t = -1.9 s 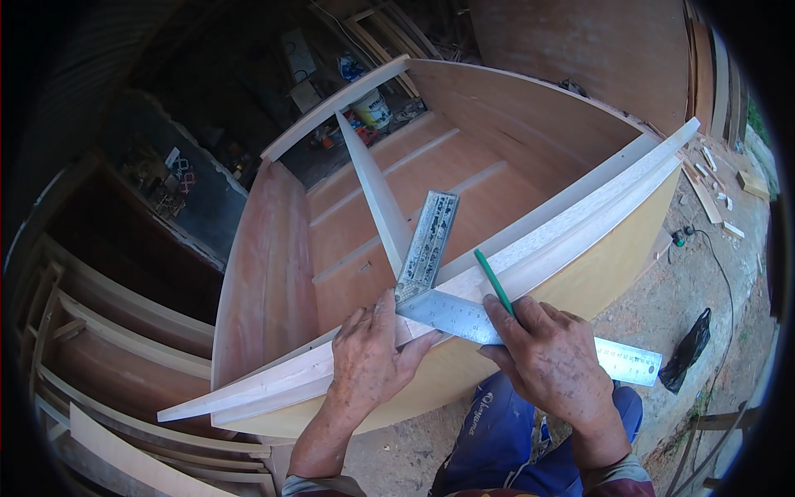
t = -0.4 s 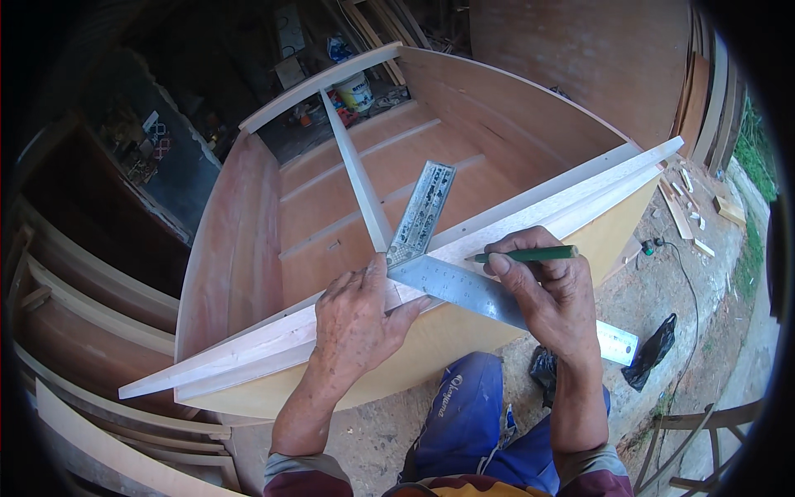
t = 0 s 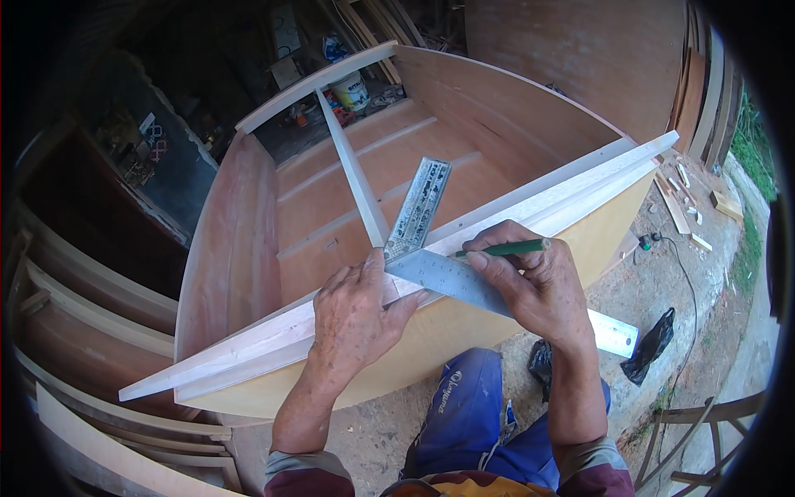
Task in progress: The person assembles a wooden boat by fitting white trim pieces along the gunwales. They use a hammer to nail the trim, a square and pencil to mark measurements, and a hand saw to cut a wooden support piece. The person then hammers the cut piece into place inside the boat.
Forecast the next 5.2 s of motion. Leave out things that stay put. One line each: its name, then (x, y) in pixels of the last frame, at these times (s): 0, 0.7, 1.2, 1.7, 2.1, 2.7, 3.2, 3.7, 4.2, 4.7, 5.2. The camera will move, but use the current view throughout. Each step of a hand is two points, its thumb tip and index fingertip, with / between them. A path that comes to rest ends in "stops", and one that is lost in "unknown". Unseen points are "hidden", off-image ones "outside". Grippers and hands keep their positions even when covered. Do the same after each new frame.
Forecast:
metal try square: (472, 286) (470, 276) (546, 152) (634, 210) (631, 213) (627, 237) (638, 253) (651, 300) (635, 336) (662, 261) (687, 274)
green carpenter's pencil: (507, 248) (507, 304) (584, 224) (645, 258) (636, 270) (631, 289) (645, 304) (658, 333) (643, 356) (666, 300) (746, 254)
long white wooden trim strip: (441, 251) (437, 249) (428, 252) (417, 255) (414, 216) (426, 228) (432, 228) (455, 248) (492, 223) (498, 223) (513, 209)
left hand: (419, 299)/(376, 251) (415, 291)/(377, 252) (408, 291)/(387, 243) (313, 324)/(306, 295) (344, 282)/(325, 255) (363, 292)/(348, 252) (363, 298)/(336, 262) (386, 303)/(361, 277) (439, 265)/(416, 249) (466, 253)/(447, 232) (472, 258)/(463, 207)
right hand: (477, 258)/(479, 256) (531, 306)/(527, 283) (571, 246)/(568, 213) (613, 277)/(597, 256) (637, 294)/(599, 263) (633, 308)/(599, 279) (623, 301)/(606, 287) (642, 325)/(631, 318) (632, 347)/(624, 342) (645, 294)/(652, 275) (729, 231)/(730, 230)

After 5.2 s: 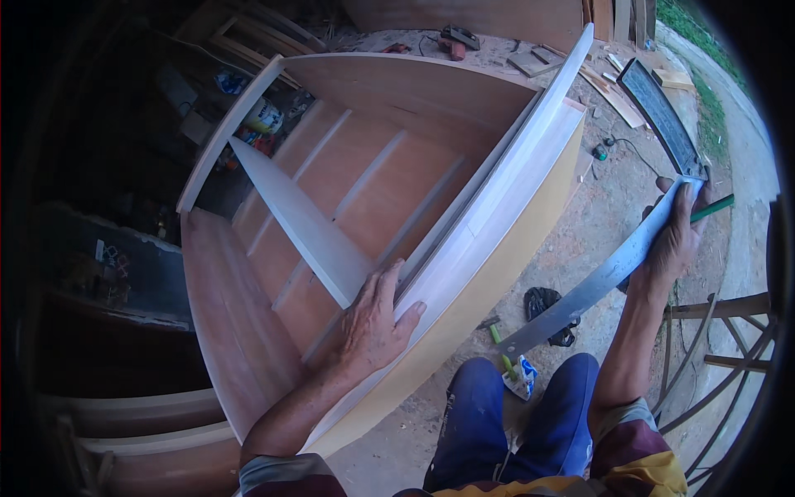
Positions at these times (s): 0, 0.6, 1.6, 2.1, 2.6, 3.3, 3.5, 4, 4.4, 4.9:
metal try square: (640, 242) (446, 254) (448, 177) (445, 170) (446, 171) (448, 170) (445, 173) (452, 177) stops
green carpenter's pencil: (709, 210) (591, 315) (511, 261) (510, 259) (510, 257) (508, 261) (539, 271) (507, 234) (496, 239) (505, 211)
long white wooden trim strip: (441, 242) (465, 190) (481, 231) (480, 229) (484, 225) (485, 225) (485, 223) (492, 210) stops
left hand: (420, 305)/(395, 262) (339, 208)/(382, 209) (454, 281)/(456, 240) (456, 282)/(457, 236) (458, 282)/(458, 237) (457, 283)/(459, 236) (458, 284)/(460, 237) (471, 280)/(466, 239) stops
right hand: (684, 191)/(687, 179) (572, 328)/(577, 323) (467, 258)/(471, 262) (469, 254)/(473, 257) (472, 253)/(477, 254) (484, 261)/(477, 269) (512, 273)/(499, 286) (486, 222)/(491, 222) (487, 242)/(486, 230) (485, 218)/(484, 218)

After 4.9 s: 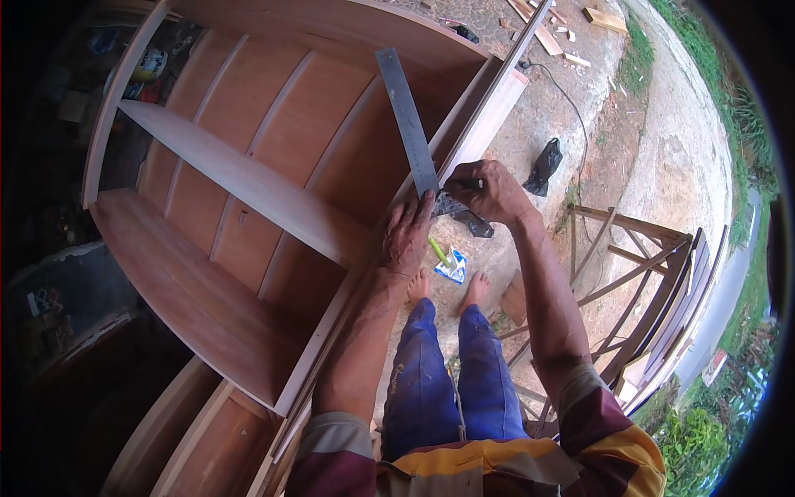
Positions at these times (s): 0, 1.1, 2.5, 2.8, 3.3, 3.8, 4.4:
metal try square: (415, 143) (560, 216) (523, 221) (521, 212) (531, 199) stops
green carpenter's pencil: (468, 184) (552, 258) (507, 245) (505, 235) hidden hidden hidden
long white wooden trim strip: (445, 169) (455, 136) (485, 75) (492, 73) (483, 81) (496, 85) (503, 91)
left hand: (431, 221)/(430, 192) (426, 206)/(413, 175) (482, 92)/(475, 70) (491, 93)/(480, 72) (474, 110)/(467, 80) (482, 118)/(468, 88) (480, 142)/(458, 108)
right hand: (455, 189)/(452, 187) (520, 271)/(540, 257) (491, 255)/(499, 250) (494, 246)/(497, 240) (486, 268)/(491, 257) (544, 257)/(544, 255) (581, 154)/(580, 154)

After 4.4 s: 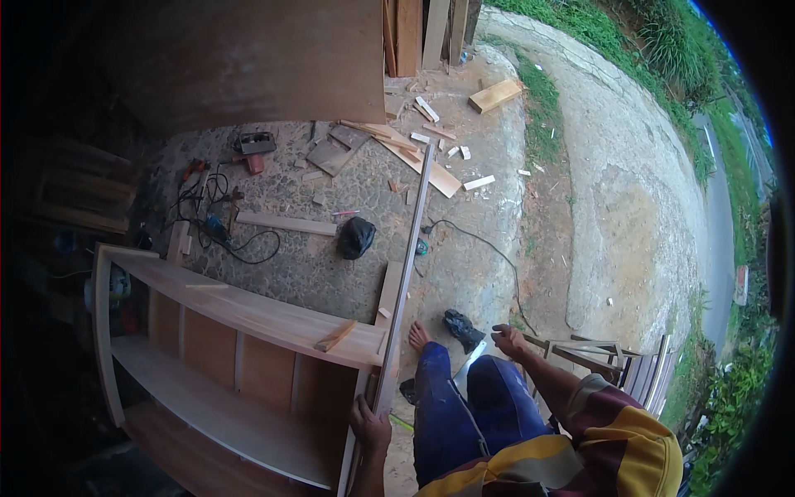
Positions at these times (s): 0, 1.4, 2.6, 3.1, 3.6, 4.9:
long white wooden trim strip: (393, 348) hidden (383, 372) (386, 374) (388, 366) (347, 349)
small pale wooden block: (479, 183) (483, 179) (371, 376) (368, 373) (371, 369) (363, 368)
left hand: (384, 413)/(358, 397) (363, 456)/(340, 452) (383, 410)/(365, 408) (387, 395)/(369, 389) (389, 392)/(367, 379) (355, 373)/(341, 362)
right hand: (492, 337)/(495, 329) (468, 196)/(473, 187) (404, 384)/(398, 370) (400, 383)/(399, 359) (411, 374)/(408, 358) (535, 470)/(538, 461)

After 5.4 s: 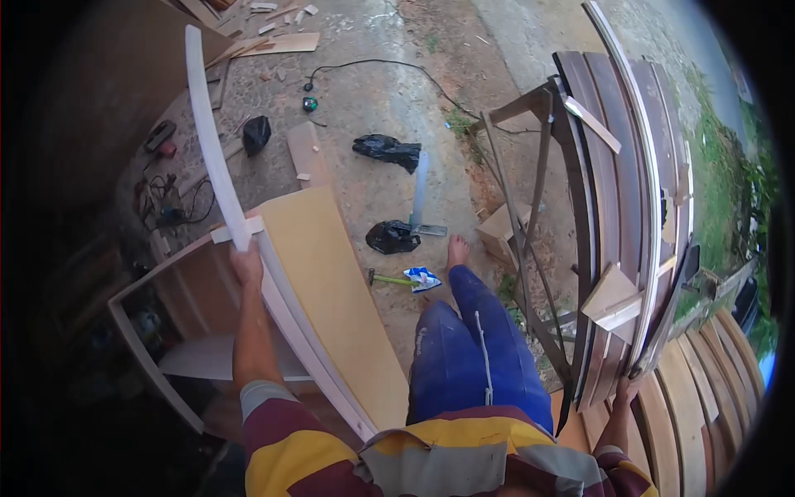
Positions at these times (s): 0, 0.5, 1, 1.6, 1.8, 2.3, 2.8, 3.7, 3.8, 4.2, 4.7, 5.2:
long white wooden trim strip: (240, 236) (255, 227) (250, 208) (247, 214) stops
hand saw with wooden handle: (665, 317) (695, 312) (572, 311) (267, 311) (271, 310) (277, 311) (279, 314) (296, 317) (290, 317) (298, 314) (293, 318) (285, 316)
left hand: (252, 243)/(241, 241) (267, 236)/(254, 239) (248, 217)/(250, 220) (238, 219)/(249, 224) stops
right hand: (626, 365)/(639, 359) (663, 350)/(679, 348) (546, 477)/(641, 373) (348, 330)/(344, 301) (348, 325)/(341, 300) (354, 324)/(344, 300) (352, 324)/(342, 301) (373, 339)/(369, 310) (366, 334)/(359, 308) (377, 339)/(375, 309) (369, 339)/(368, 307) (364, 335)/(359, 307)

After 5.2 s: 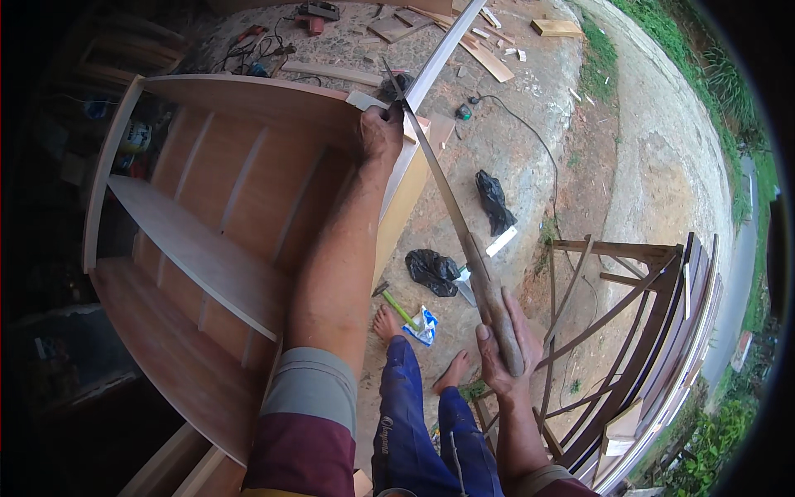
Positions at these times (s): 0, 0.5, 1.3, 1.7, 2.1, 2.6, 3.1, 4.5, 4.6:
hand saw with wooden handle: (458, 221) (449, 189) (458, 220) (440, 162) (440, 162) (437, 151) (440, 153) (444, 190) (435, 155)
left hand: (398, 104)/(390, 121) (413, 138)/(404, 104) (410, 138)/(402, 109) (407, 134)/(406, 108) (410, 138)/(409, 107) (413, 137)/(412, 110) (415, 135)/(409, 112) stops
right hand: (478, 326)/(507, 291) (464, 280)/(491, 243) (474, 315)/(501, 278) (458, 261)/(485, 222) (455, 259)/(481, 219) (451, 244)/(474, 206) (453, 247)/(478, 209) (448, 274)/(469, 246) (437, 240)/(457, 214)

